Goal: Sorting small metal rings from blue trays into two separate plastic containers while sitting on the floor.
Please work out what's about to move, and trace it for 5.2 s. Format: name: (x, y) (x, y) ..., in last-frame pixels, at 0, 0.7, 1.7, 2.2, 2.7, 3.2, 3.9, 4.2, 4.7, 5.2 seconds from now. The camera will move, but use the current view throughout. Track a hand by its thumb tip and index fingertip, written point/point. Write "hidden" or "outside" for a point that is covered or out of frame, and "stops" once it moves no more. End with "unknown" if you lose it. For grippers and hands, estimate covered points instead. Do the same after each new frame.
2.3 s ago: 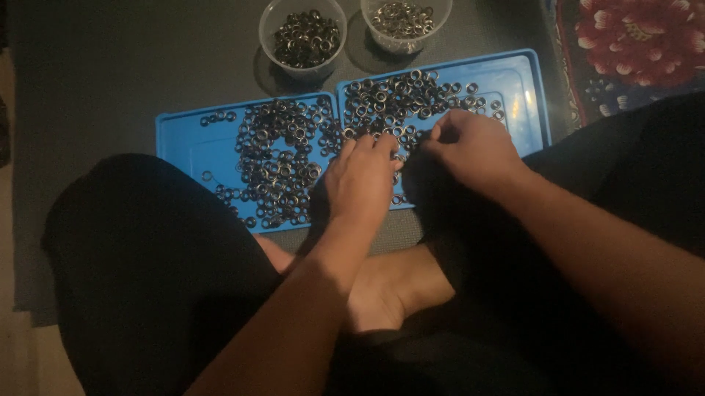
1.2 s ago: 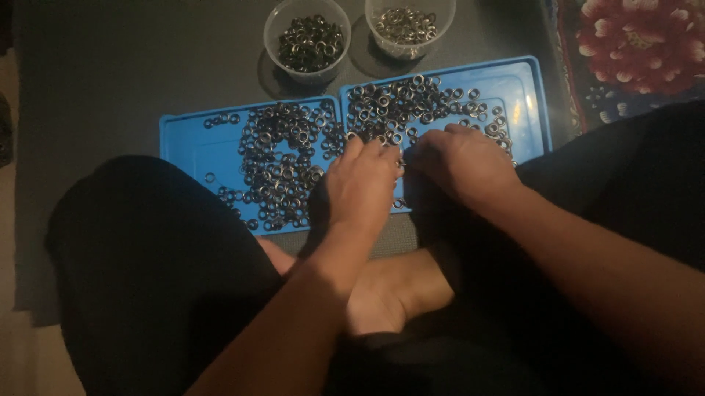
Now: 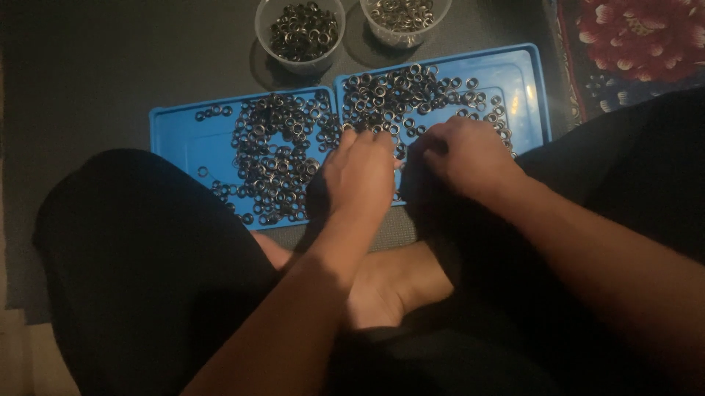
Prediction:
handful of silver metal rings: hidden hidden hidden hidden hidden (445, 150) (449, 142) (451, 138) (454, 133) hidden
left hand: (394, 162)/(388, 154) (384, 153)/(381, 154) (385, 172)/(379, 170) (389, 180)/(385, 174) (407, 176)/(396, 170) (407, 172)/(404, 163) (419, 176)/(407, 166) (396, 152)/(385, 155) (390, 185)/(377, 173) (392, 172)/(390, 163)
right hand: (431, 150)/(424, 144) (424, 142)/(427, 148) (412, 166)/(410, 161) (412, 163)/(409, 157) (442, 126)/(443, 123) (441, 157)/(440, 143) (448, 133)/(454, 124) (407, 195)/(412, 170) (448, 144)/(443, 136) (418, 165)/(412, 155)

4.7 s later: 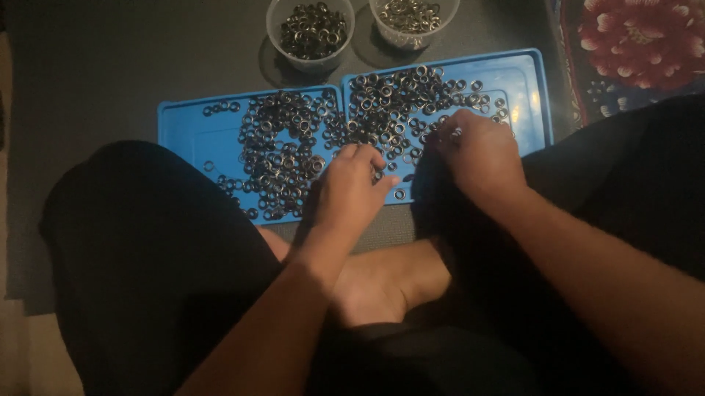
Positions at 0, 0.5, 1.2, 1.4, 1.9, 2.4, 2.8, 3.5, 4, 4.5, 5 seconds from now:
handful of silver metal rings: (454, 134) hidden hidden hidden hidden hidden (437, 142) (433, 156) hidden hidden hidden
handful of silver metal rings: (376, 175) hidden hidden hidden hidden hidden hidden (315, 156) stops
left hand: (390, 184)/(377, 171) (392, 172)/(390, 163) (395, 175)/(387, 170) (398, 173)/(389, 167) (387, 177)/(380, 165) (339, 160)/(332, 160) (327, 173)/(324, 164) (324, 152)/(320, 149) (338, 180)/(334, 173) (343, 184)/(340, 175) (330, 173)/(330, 164)
right hand: (448, 145)/(444, 137) (418, 165)/(412, 155) (420, 165)/(413, 154) (416, 167)/(412, 153) (420, 172)/(417, 159) (416, 165)/(417, 155) (432, 156)/(433, 146) (430, 165)/(426, 159) stops

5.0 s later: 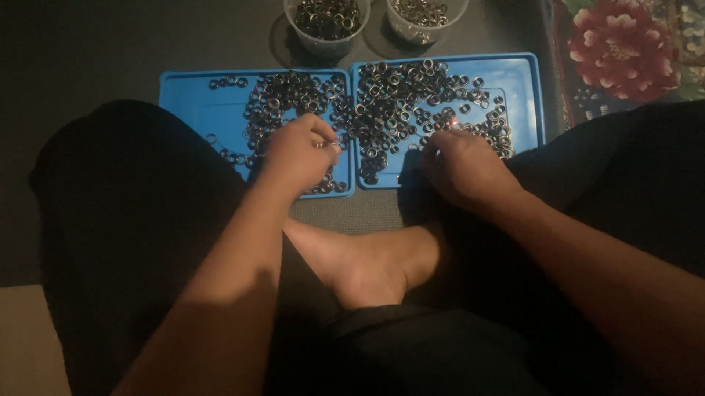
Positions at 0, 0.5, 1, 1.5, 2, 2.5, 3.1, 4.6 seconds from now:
handful of silver metal rings: (319, 143) (328, 168) hidden hidden hidden hidden hidden (308, 134)
left hand: (334, 157)/(334, 148) (332, 188)/(337, 178) (321, 153)/(331, 155) (327, 152)/(332, 156) (345, 177)/(344, 154) (345, 175)/(342, 171) (322, 146)/(334, 150) (325, 131)/(321, 140)
right hand: (433, 161)/(431, 157) (432, 165)/(430, 157) (433, 164)/(431, 155) (434, 163)/(432, 156) (434, 163)/(432, 156) (433, 162)/(431, 159) (431, 161)/(432, 155) (418, 154)/(419, 150)

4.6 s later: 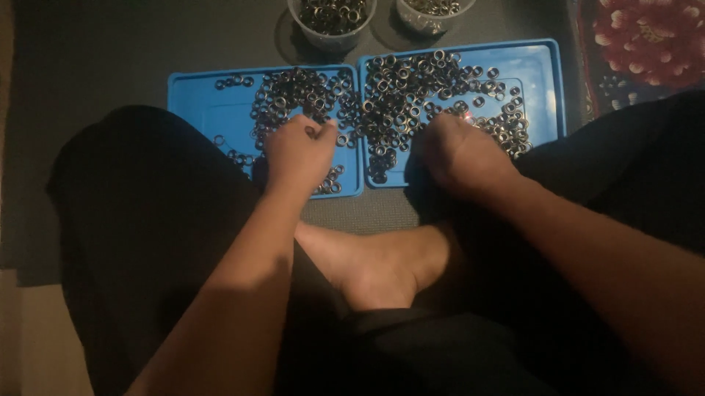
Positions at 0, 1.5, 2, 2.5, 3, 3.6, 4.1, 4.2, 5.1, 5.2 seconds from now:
handful of silver metal rings: (312, 132) (327, 143) hidden hidden hidden hidden (328, 134) (323, 133) hidden hidden
left hand: (328, 128)/(325, 137) (345, 161)/(333, 142) (337, 145)/(327, 139) (343, 134)/(338, 132) (347, 142)/(342, 131) (331, 120)/(331, 119) (340, 136)/(346, 135) (332, 132)/(336, 132) outside outside
right hand: (422, 149)/(423, 145) (448, 112)/(447, 130) (446, 108)/(444, 126) (448, 108)/(444, 126) (446, 113)/(442, 128) (450, 122)/(449, 122) (446, 141)/(433, 126) (446, 141)/(432, 135) (451, 143)/(440, 147) (456, 144)/(445, 137)

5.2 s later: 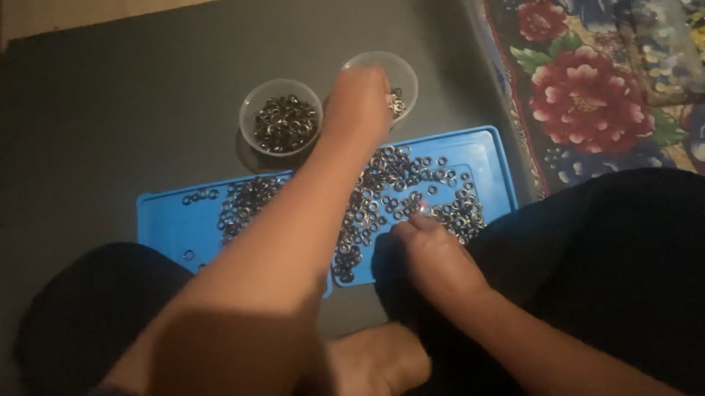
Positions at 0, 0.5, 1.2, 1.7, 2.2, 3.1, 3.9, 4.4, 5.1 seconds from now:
left hand: (381, 99)/(382, 96) (341, 142)/(347, 127) (301, 233)/(309, 219) (332, 257)/(329, 227) (318, 250)/(320, 246) (320, 231)/(262, 206) (315, 234)/(302, 212) (302, 239)/(286, 217) (326, 264)/(309, 242)
right hand: (417, 250)/(406, 243) (402, 215)/(395, 208) (382, 117)/(375, 114) (382, 262)/(361, 232) (417, 238)/(404, 238) (407, 225)/(424, 188) (400, 236)/(397, 205) (406, 233)/(399, 205) (390, 258)/(375, 216)

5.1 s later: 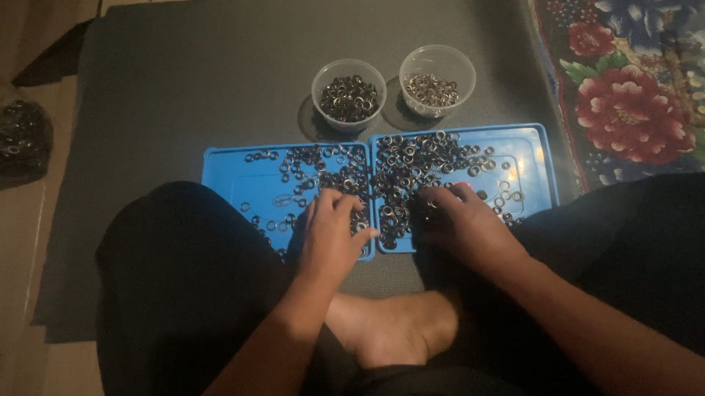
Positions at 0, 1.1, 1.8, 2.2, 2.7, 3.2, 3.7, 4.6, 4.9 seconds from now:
left hand: (372, 234)/(358, 211) (359, 217)/(352, 212) (363, 211)/(367, 204) (359, 212)/(353, 205) (366, 223)/(362, 209) (369, 223)/(365, 211) (369, 218)/(359, 209) (361, 220)/(355, 213) (354, 210)/(351, 213)
right hand: (434, 235)/(423, 194) (456, 212)/(451, 192) (459, 208)/(443, 197) (466, 213)/(449, 196) (452, 211)/(442, 200) (456, 217)/(448, 204) (457, 217)/(447, 200) (460, 212)/(447, 203) (463, 204)/(456, 200)

